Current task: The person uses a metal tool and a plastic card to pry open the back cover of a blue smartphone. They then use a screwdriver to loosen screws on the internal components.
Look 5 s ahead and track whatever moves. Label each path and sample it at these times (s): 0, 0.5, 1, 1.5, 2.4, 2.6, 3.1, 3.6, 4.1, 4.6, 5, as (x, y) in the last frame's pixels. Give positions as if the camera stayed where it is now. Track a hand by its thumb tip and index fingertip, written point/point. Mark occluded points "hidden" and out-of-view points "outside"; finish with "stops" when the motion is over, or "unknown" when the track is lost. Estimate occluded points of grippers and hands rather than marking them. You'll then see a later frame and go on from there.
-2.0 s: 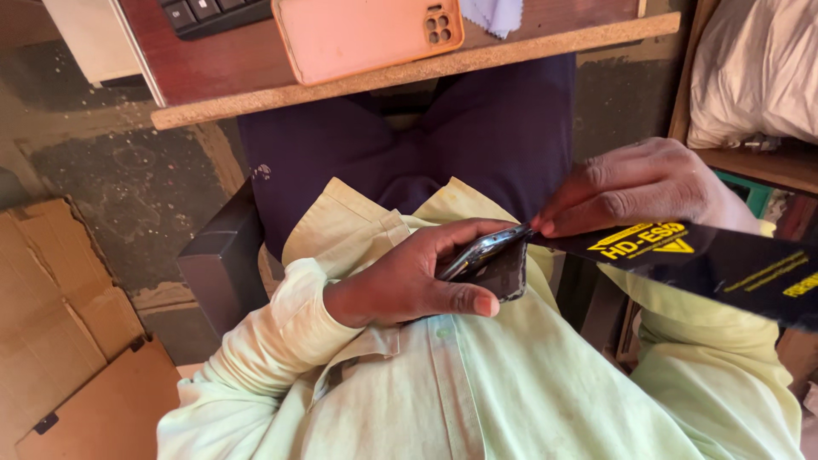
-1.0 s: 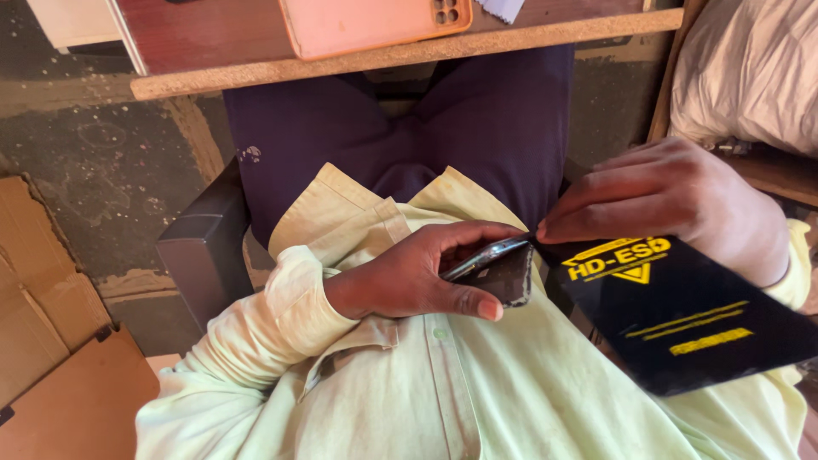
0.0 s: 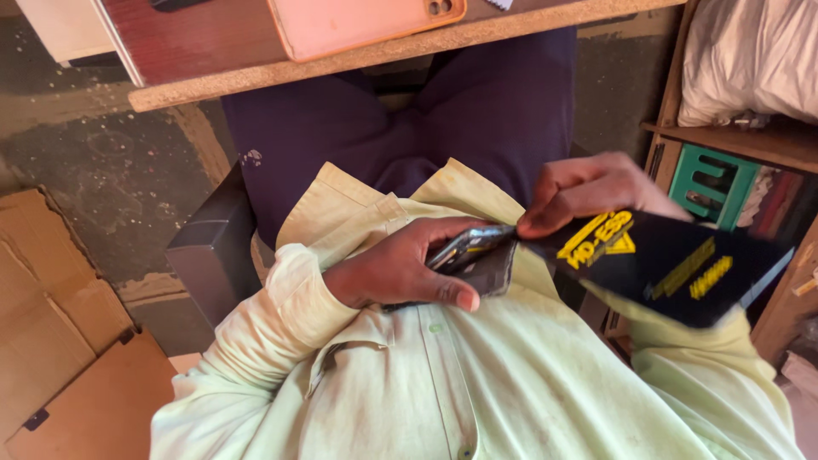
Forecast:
blue smartphone body: (470, 245) (474, 247) (485, 258) (490, 258) (445, 214) (443, 196) (440, 188) (431, 174) (461, 240) (451, 246) (436, 228)
blue phone back cover with grey inside: (487, 271) (488, 280) (499, 293) (503, 292) (443, 253) (444, 241) (442, 242) (440, 229) (477, 304) (481, 334) (478, 297)
yellow and black plastic card: (658, 264) (664, 238) (660, 251) (662, 269) (604, 183) (591, 164) (576, 166) (553, 182) (586, 257) (586, 254) (621, 124)
left hand: (472, 307)/(507, 238) (470, 323)/(508, 233) (478, 336)/(510, 232) (485, 291)/(512, 241) (448, 235)/(465, 201) (441, 217)/(462, 177) (440, 213)/(457, 192) (430, 214)/(449, 194) (456, 296)/(480, 223) (445, 330)/(486, 227) (440, 310)/(470, 218)
right hand: (561, 263)/(530, 237) (551, 242)/(546, 234) (567, 255)/(547, 258) (569, 268)/(551, 271) (499, 235)/(512, 217) (497, 229)/(500, 208) (490, 238)/(486, 215) (472, 247)/(469, 209) (482, 266)/(487, 250) (488, 268)/(500, 251) (548, 163)/(547, 153)

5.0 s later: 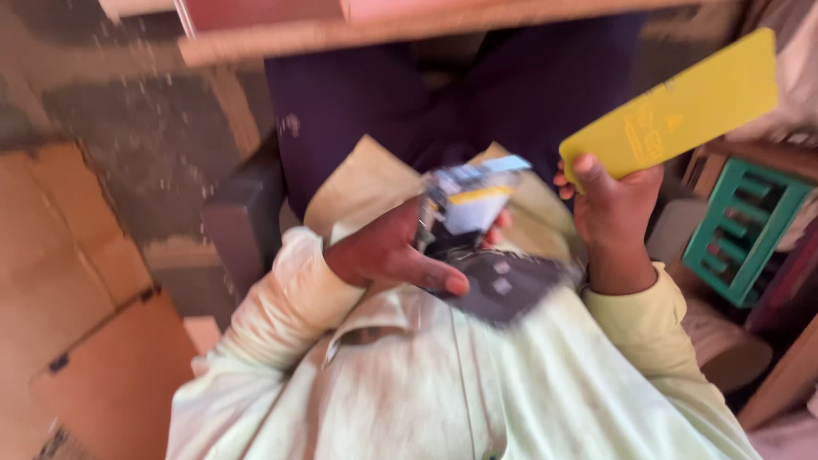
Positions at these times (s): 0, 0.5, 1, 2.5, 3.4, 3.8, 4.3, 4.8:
blue smartphone body: (467, 211) (414, 4) outside outside outside outside outside outside
blue phone back cover with grey inside: (505, 284) (482, 39) outside outside outside outside outside outside
yellow and black plastic card: (671, 112) outside stops
left hand: (465, 293)/(501, 204) (443, 59)/(478, 21) outside outside outside (448, 37)/outside (456, 36)/outside (477, 59)/outside
right hand: (584, 154)/(583, 144) (616, 22)/(557, 41) (430, 116)/outside (491, 106)/(487, 28) (456, 114)/outside (495, 97)/outside (484, 55)/(480, 1) (488, 41)/(498, 12)

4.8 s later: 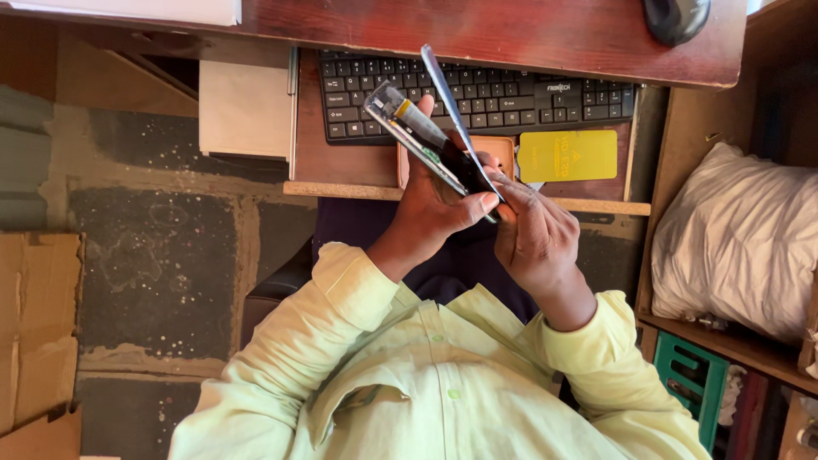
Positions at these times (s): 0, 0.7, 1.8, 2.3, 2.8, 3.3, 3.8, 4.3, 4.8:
blue smartphone body: (426, 144) (433, 148) (433, 154) (441, 156) (444, 157) (435, 158) (435, 152) (438, 152) (455, 167)
blue phone back cover with grey inside: (458, 125) (478, 123) (477, 119) (496, 119) (505, 118) (483, 131) (487, 122) (496, 121) (517, 145)
left hand: (486, 203)/(429, 104) (485, 204)/(432, 104) (486, 198)/(430, 114) (489, 207)/(442, 109) (488, 208)/(448, 112) (487, 197)/(432, 114) (479, 192)/(440, 108) (476, 199)/(443, 103) (499, 222)/(466, 117)
right hand: (496, 195)/(502, 183) (521, 194)/(521, 185) (513, 192)/(514, 180) (530, 193)/(531, 185) (534, 193)/(533, 183) (507, 196)/(512, 177) (510, 190)/(509, 177) (513, 191)/(510, 180) (505, 212)/(524, 175)

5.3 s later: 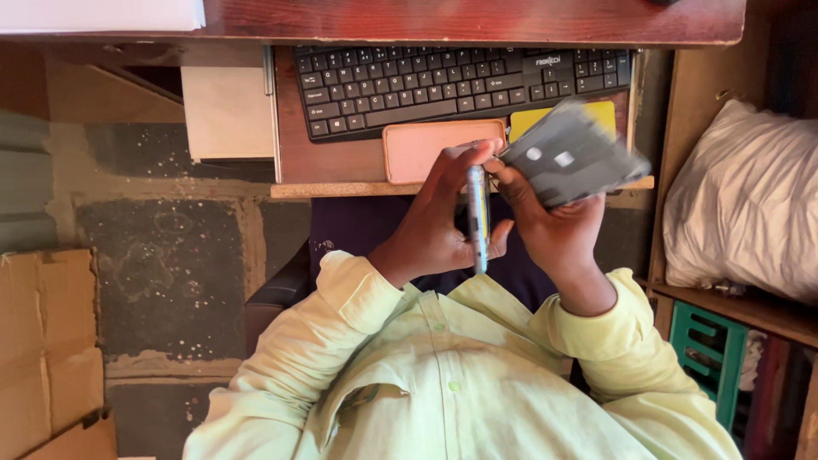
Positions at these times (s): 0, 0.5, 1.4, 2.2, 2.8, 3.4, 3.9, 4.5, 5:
blue smartphone body: (478, 217) (476, 238) (476, 236) (427, 164) (409, 161) (247, 156) (232, 152) (414, 190) (476, 138)
blue phone back cover with grey inside: (571, 156) (599, 141) (600, 149) (748, 125) outside outside stops
blue electric screwdriver tool: hidden hidden hidden hidden outside outside outside (522, 160) (560, 165)
left hand: (506, 229)/(485, 146) (513, 238)/(481, 174) (518, 235)/(473, 162) (480, 200)/(406, 111) (363, 157)/(461, 149) (245, 159)/(342, 120) (230, 163)/(317, 121) (369, 173)/(448, 177) (409, 122)/(482, 130)
right hand: (503, 170)/(511, 162) (530, 155)/(524, 159) (534, 154)/(526, 162) (687, 117)/(695, 108) outside outside outside (525, 178)/(510, 125) (567, 195)/(545, 154)

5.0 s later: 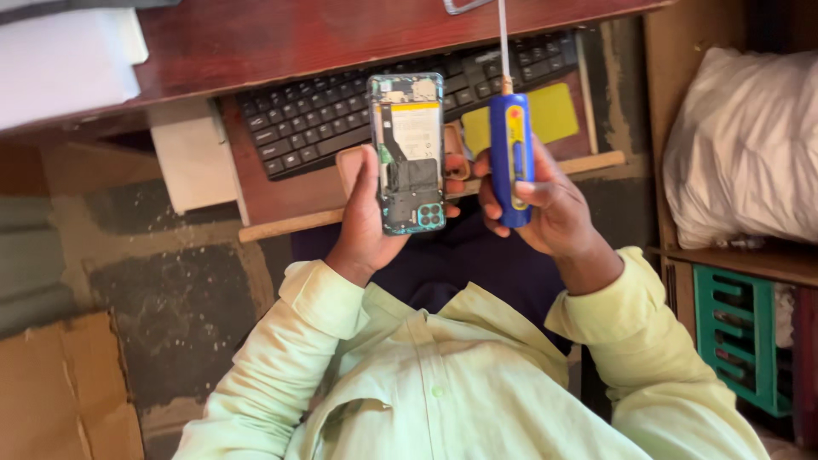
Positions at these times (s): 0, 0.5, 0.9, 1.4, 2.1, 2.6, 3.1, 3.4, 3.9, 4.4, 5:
blue smartphone body: (409, 153) (420, 100) (437, 18) outside (419, 43) stops
blue electric screwdriver tool: (511, 158) (538, 144) (538, 140) (540, 139) (520, 155) (476, 187) (454, 187) stops
left hand: (364, 146)/(438, 138) (409, 116)/(423, 98) (416, 43)/(418, 39) (413, 10)/outside (380, 57)/(360, 35) (448, 159)/(451, 131) (445, 170)/(436, 142) (443, 169)/(431, 144) (443, 167)/(434, 140) (446, 167)/(448, 153) (444, 167)/(443, 161)
right hand: (526, 186)/(502, 149) (549, 160)/(523, 113) (546, 159)/(519, 127) (547, 156)/(521, 123) (528, 177)/(500, 144) (482, 210)/(460, 159) (467, 214)/(444, 187) (470, 211)/(440, 188) (467, 210)/(441, 186) (469, 208)/(444, 181) (471, 208)/(441, 191)

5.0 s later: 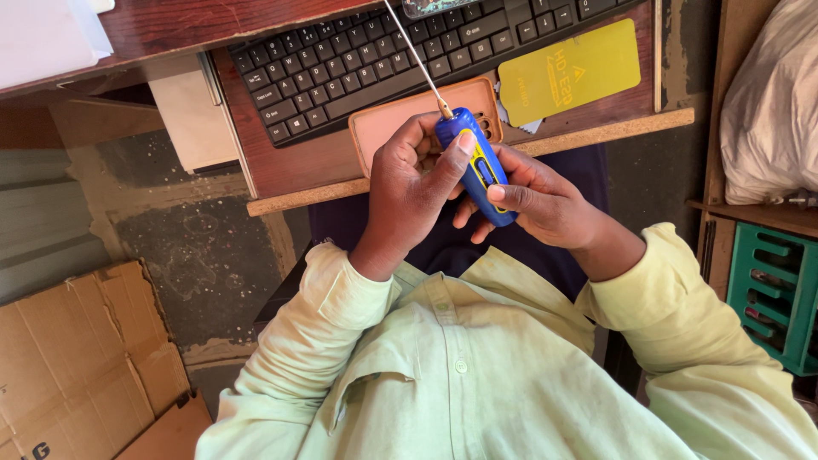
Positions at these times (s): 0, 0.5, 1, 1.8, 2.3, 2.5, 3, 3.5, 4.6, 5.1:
left hand: (464, 141)/(463, 129) (469, 143)/(468, 129) (469, 150)/(466, 129) (473, 150)/(467, 124) (472, 152)/(471, 130) (474, 153)/(475, 133) (471, 159)/(475, 137) stops
right hand: (496, 189)/(460, 165) (507, 174)/(467, 156) (507, 171)/(463, 155) (491, 184)/(464, 154) (491, 187)/(466, 157) (491, 190)/(468, 160) stops

